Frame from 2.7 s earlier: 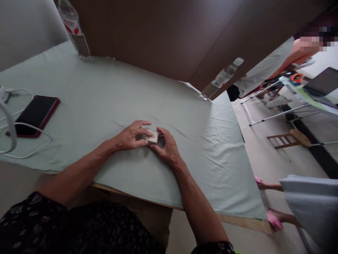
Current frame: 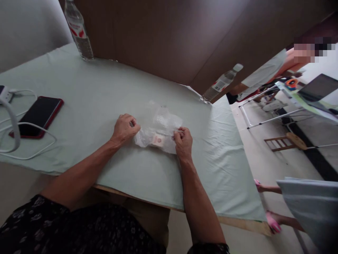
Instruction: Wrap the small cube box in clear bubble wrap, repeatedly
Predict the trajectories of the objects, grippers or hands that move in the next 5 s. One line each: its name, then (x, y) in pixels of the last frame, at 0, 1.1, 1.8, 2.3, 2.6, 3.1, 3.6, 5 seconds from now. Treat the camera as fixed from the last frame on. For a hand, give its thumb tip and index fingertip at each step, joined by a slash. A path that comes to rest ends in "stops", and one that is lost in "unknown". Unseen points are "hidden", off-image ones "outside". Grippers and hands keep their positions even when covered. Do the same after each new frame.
small cream cube box with red logo: (157, 140) (157, 140) (195, 137) (197, 137) (197, 137) (197, 137) (197, 137) (158, 134)
clear bubble wrap sheet: (157, 134) (153, 140) stops
left hand: (137, 126)/(135, 128) (147, 135)/(147, 131) (147, 147)/(150, 134) (144, 154)/(147, 128) (141, 155)/(147, 129) (147, 142)/(151, 129) (145, 151)/(150, 132) (141, 137)/(144, 130)
right hand: (175, 131)/(176, 130) (166, 140)/(166, 137) (197, 134)/(204, 128) (159, 158)/(162, 134) (164, 159)/(166, 137) (178, 137)/(177, 130) (174, 173)/(170, 165) (159, 140)/(158, 128)

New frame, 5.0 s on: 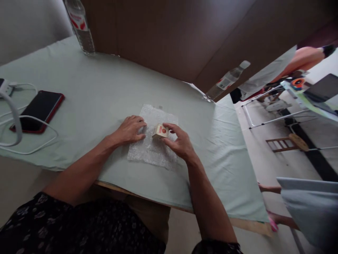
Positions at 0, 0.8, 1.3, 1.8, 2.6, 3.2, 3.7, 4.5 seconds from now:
small cream cube box with red logo: (161, 132) (158, 136) (156, 135) (156, 139) hidden hidden (158, 141) hidden
clear bubble wrap sheet: (154, 137) (156, 133) (158, 126) (158, 130) (156, 128) (163, 128) (167, 134) (161, 132)
left hand: (144, 135)/(147, 127) (154, 137)/(154, 133) (151, 132)/(149, 131) (152, 134)/(150, 135) (143, 130)/(132, 131) (151, 136)/(155, 137) (157, 139)/(157, 137) (158, 143)/(160, 132)
right hand: (162, 138)/(161, 125) (165, 151)/(162, 151) (160, 134)/(162, 129) (165, 134)/(162, 135) (151, 141)/(149, 137) (152, 143)/(152, 129) (176, 145)/(184, 138) (160, 143)/(162, 126)

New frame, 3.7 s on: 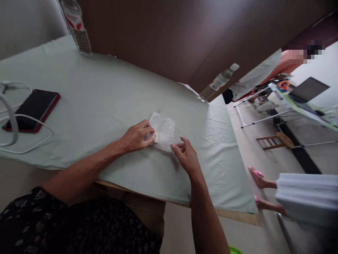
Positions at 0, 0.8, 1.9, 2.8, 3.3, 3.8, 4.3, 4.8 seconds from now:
clear bubble wrap sheet: (163, 132) (157, 129) (159, 127) (159, 129) (158, 131) (152, 141) (154, 137) (153, 138)
left hand: (153, 137)/(153, 135) (154, 140)/(156, 130) (153, 140)/(158, 136) (152, 141)/(159, 134) (152, 139)/(153, 126) (148, 138)/(153, 133) (153, 139)/(157, 130) (154, 138)/(156, 133)
right hand: (172, 143)/(179, 136) (156, 140)/(158, 124) (160, 126)/(165, 110) (157, 118)/(163, 122) (160, 126)/(160, 126) (154, 147)/(151, 139) (157, 130)/(155, 132) (156, 129)/(152, 130)

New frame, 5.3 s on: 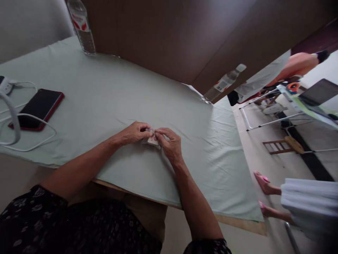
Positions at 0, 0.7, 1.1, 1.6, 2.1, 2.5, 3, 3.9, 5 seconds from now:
small cream cube box with red logo: (153, 140) (152, 136) (156, 134) (153, 135) (153, 134) (154, 134) (151, 141) (152, 139) (152, 139)
clear bubble wrap sheet: (152, 138) (151, 136) (154, 133) (152, 134) (152, 134) (154, 132) (154, 135) (156, 130) (152, 137)
left hand: (154, 134)/(153, 135) (148, 132)/(150, 123) (149, 139)/(155, 118) (145, 137)/(150, 117) (150, 139)/(153, 119) (150, 138)/(155, 114) (149, 130)/(149, 125) (151, 128)/(143, 129) (147, 136)/(145, 141)
right hand: (157, 132)/(153, 132) (153, 146)/(161, 123) (154, 140)/(163, 123) (160, 136)/(160, 131) (158, 132)/(156, 132) (164, 115)/(162, 117) (183, 102)/(179, 102) (169, 131)/(168, 135) (160, 155)/(156, 159)

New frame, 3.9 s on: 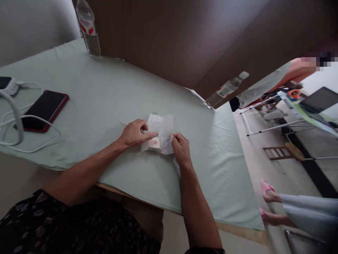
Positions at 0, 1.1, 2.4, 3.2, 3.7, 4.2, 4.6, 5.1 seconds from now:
small cream cube box with red logo: (154, 144) (154, 144) (154, 144) (190, 139) (159, 137) stops
clear bubble wrap sheet: (158, 135) (155, 142) stops
left hand: (154, 133)/(145, 133) (150, 141)/(147, 145) (152, 153)/(154, 129) (147, 146)/(150, 125) (145, 148)/(151, 126) (145, 148)/(151, 127) (146, 142)/(151, 127) (152, 139)/(151, 137)
right hand: (171, 136)/(170, 140) (163, 160)/(158, 164) (155, 156)/(158, 136) (188, 142)/(197, 135) (160, 143)/(161, 132) (160, 144)/(161, 131) (157, 167)/(156, 153) (159, 167)/(156, 165)

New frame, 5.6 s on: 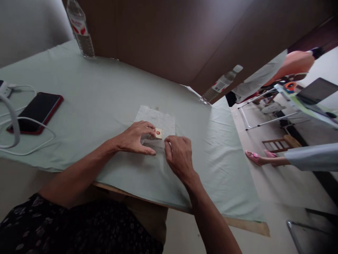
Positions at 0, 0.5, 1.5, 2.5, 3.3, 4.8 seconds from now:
small cream cube box with red logo: (157, 134) (157, 135) (154, 140) (150, 139) (155, 139) hidden
left hand: (154, 152)/(155, 139) (154, 131)/(151, 134) (152, 134)/(151, 132) (142, 131)/(130, 134) (147, 133)/(154, 135) (156, 143)/(160, 137)
right hand: (167, 142)/(163, 143) (160, 133)/(161, 131) (164, 132)/(162, 131) (151, 141)/(150, 135) (150, 141)/(154, 127) (160, 138)/(161, 128)

